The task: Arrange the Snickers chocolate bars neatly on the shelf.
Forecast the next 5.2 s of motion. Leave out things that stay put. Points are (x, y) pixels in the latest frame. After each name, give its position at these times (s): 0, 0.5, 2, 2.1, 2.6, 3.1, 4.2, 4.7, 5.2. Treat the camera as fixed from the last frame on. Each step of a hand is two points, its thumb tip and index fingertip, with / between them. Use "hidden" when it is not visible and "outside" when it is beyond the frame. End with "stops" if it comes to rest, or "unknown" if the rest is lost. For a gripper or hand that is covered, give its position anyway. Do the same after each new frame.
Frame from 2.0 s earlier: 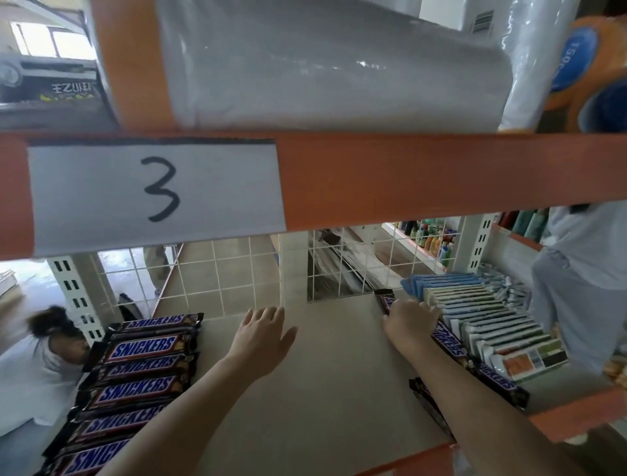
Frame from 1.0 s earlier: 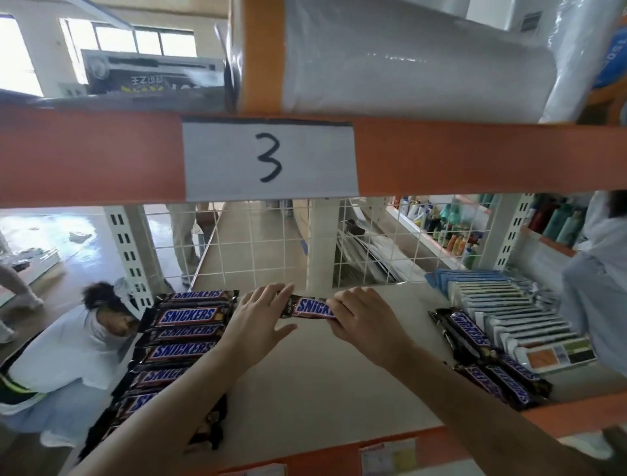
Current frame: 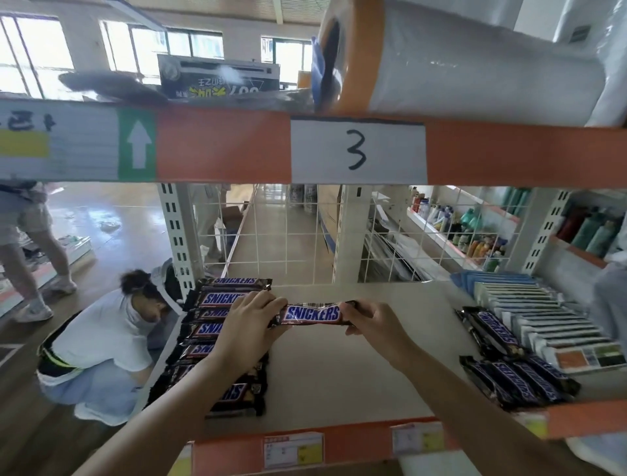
large Snickers bar: (313, 314) (314, 299) (228, 318) (228, 316) (229, 312) (233, 312) (221, 312) stops
small Snickers bar: (501, 331) (501, 331) (501, 331) (501, 331) (501, 331) (501, 331) (501, 331) (498, 327) (486, 322)
left hand: (288, 332)/(284, 307) (274, 304)/(272, 307) (189, 319)/(182, 343) (189, 315)/(181, 340) (190, 308)/(185, 327) (200, 303)/(194, 302) (411, 324)/(401, 305) (435, 328)/(423, 312) (415, 318)/(406, 299)
right hand: (339, 303)/(335, 314) (345, 288)/(339, 296) (256, 314)/(252, 318) (256, 311)/(255, 313) (256, 305)/(260, 304) (267, 296)/(271, 297) (440, 327)/(451, 318) (487, 327)/(508, 315) (479, 324)/(494, 319)

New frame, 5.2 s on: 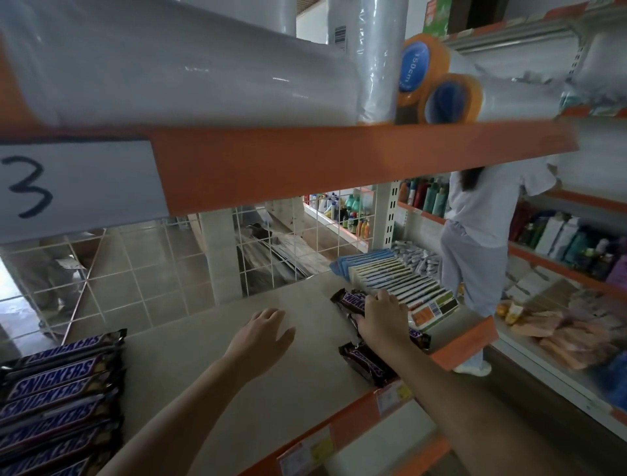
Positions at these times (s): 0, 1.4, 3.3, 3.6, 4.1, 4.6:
small Snickers bar: (360, 304) (176, 344) (172, 323) (174, 321) (179, 327) (169, 321)
left hand: (295, 323)/(286, 305) (162, 373)/(153, 349) (143, 333)/(147, 341) (144, 330)/(145, 340) (140, 329)/(138, 320) (143, 312)/(144, 312)
right hand: (353, 309)/(365, 299) (184, 342)/(194, 310) (205, 304)/(202, 311) (203, 307)/(202, 313) (198, 302)/(203, 304) (197, 299)/(206, 304)

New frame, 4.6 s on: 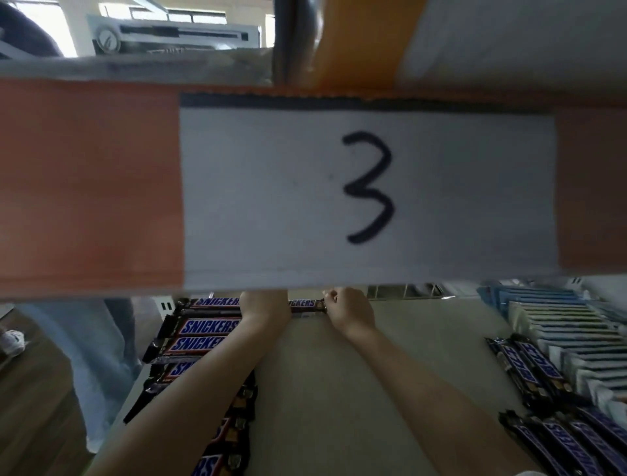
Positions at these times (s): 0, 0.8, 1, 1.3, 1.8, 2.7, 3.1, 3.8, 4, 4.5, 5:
small Snickers bar: (518, 371) (518, 371) (518, 371) (520, 369) (522, 366) (414, 324) (346, 347) (321, 345) (322, 342) (324, 336) (320, 325)
left hand: (287, 293)/(285, 290) (362, 338)/(349, 321) (414, 365)/(393, 333) (454, 374)/(430, 335) (443, 365)/(417, 340) (383, 357)/(366, 302) (328, 373)/(323, 345) (300, 364)/(295, 341) (308, 357)/(298, 321) (302, 337)/(297, 347) (287, 311)/(301, 347)
right hand: (328, 289)/(334, 295) (392, 340)/(396, 345) (427, 356)/(433, 356) (503, 371)/(507, 359) (515, 376)/(538, 372) (427, 354)/(441, 328) (361, 357)/(368, 336) (343, 332)/(340, 341) (347, 328)/(340, 340) (350, 321)/(346, 334) (346, 333)/(351, 326)

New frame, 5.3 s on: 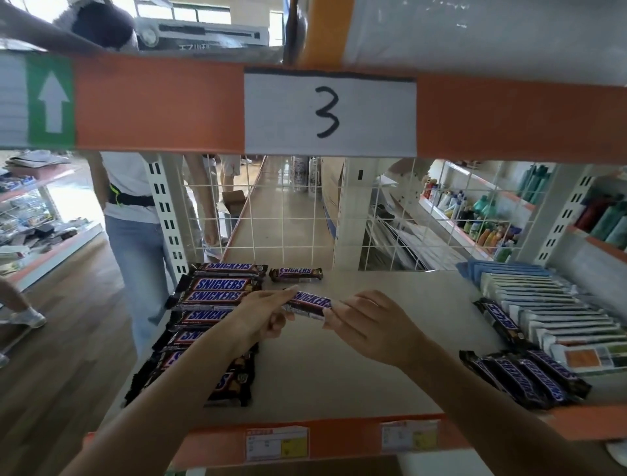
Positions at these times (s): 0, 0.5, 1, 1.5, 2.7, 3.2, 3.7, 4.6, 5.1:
small Snickers bar: (310, 303) (304, 292) (309, 283) (306, 286) (300, 282) (304, 281) (298, 284) stops
left hand: (301, 286)/(300, 308) (284, 276)/(277, 302) (284, 288)/(291, 298) (282, 296)/(285, 303) (276, 301)/(273, 290) (286, 280)/(286, 274) (359, 292)/(347, 283) (434, 310)/(420, 299) (423, 305)/(408, 294)
right hand: (328, 314)/(329, 305) (346, 269)/(332, 292) (340, 273)/(337, 281) (336, 279)/(330, 283) (325, 275)/(327, 279) (335, 269)/(339, 275) (376, 295)/(384, 290) (498, 319)/(510, 312) (495, 319)/(503, 308)

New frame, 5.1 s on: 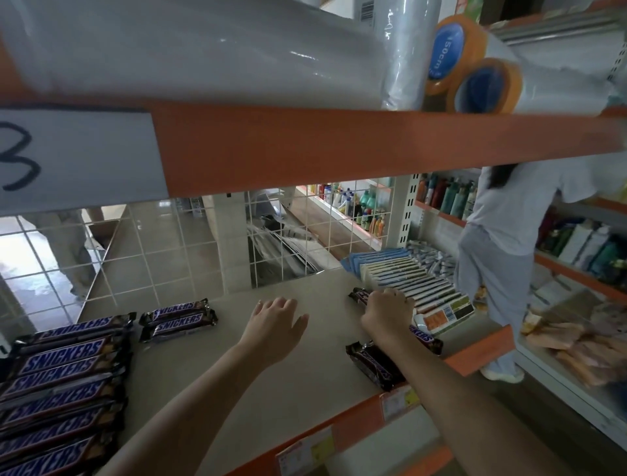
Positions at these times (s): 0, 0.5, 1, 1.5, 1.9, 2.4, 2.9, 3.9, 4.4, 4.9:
small Snickers bar: (370, 301) (280, 304) (229, 334) (218, 343) (213, 341) (207, 344) (189, 338) (186, 340) (201, 334) (203, 334)
left hand: (308, 312)/(297, 303) (262, 326)/(248, 283) (214, 353)/(206, 332) (191, 369)/(188, 344) (188, 346)/(178, 340) (181, 348)/(181, 355) (156, 322)/(180, 365) (159, 338)/(162, 352) (167, 340)/(175, 351) (162, 349)/(172, 360)
right hand: (372, 305)/(378, 293) (292, 316)/(290, 292) (240, 335)/(236, 314) (230, 313)/(234, 323) (230, 322)/(228, 334) (220, 339)/(216, 339) (207, 341)/(209, 324) (232, 307)/(227, 322) (228, 316)/(226, 326) (230, 312)/(229, 319)

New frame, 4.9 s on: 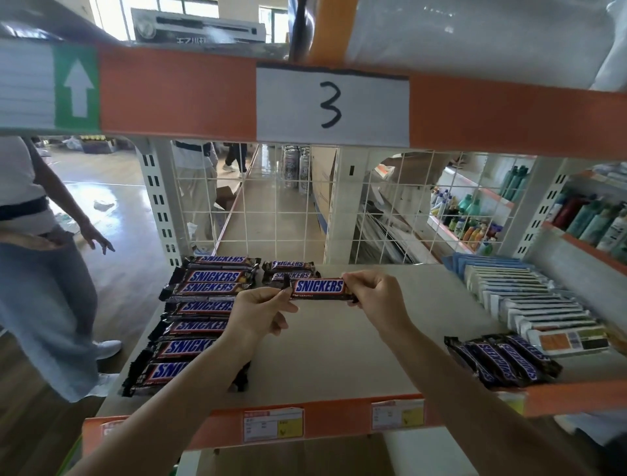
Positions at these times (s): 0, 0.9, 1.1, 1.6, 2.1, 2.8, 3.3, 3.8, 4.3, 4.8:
small Snickers bar: (318, 287) (300, 300) (298, 298) (295, 289) stops
small Snickers bar: (470, 360) (470, 360) (470, 360) (470, 360) (470, 360) (470, 360) (473, 359) (477, 358) (471, 355) (442, 336)
left hand: (290, 289)/(295, 299) (272, 288)/(268, 299) (272, 287)/(267, 293) (270, 277)/(263, 281) (282, 268)/(272, 276) (359, 298)/(347, 274) (426, 319)/(414, 292) (448, 327)/(434, 310) (423, 318)/(408, 307) (418, 339)/(419, 292)
right hand: (344, 274)/(341, 281) (325, 297)/(326, 290) (321, 294)/(323, 288) (317, 284)/(321, 280) (324, 274)/(329, 278) (362, 301)/(378, 274) (439, 323)/(458, 296) (461, 346)/(476, 349) (454, 351)/(474, 345) (425, 336)/(445, 322)

